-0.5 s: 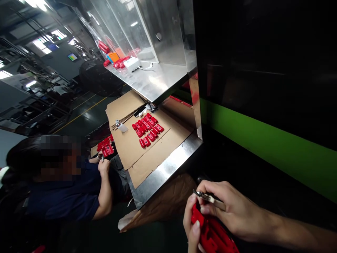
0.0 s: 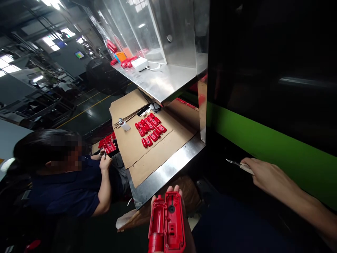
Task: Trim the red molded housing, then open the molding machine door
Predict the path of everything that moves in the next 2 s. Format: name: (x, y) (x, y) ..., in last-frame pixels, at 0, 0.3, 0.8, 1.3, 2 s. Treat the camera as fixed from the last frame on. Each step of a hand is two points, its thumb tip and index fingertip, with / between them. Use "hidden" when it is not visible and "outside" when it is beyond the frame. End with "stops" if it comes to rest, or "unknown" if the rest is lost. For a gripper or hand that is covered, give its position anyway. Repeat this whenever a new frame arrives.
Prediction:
red molded housing: (167, 223) (167, 221) (154, 239) outside (136, 242)
white-handled flush cutters: (241, 166) (237, 170) (209, 158) (173, 149) (176, 150)
left hand: (104, 148)/(118, 150) (112, 154)/(125, 158) unknown
right hand: (254, 172)/(242, 170) (236, 174)/(238, 174) (208, 160)/(210, 161) (173, 151)/(174, 145) (171, 173)/(167, 169)

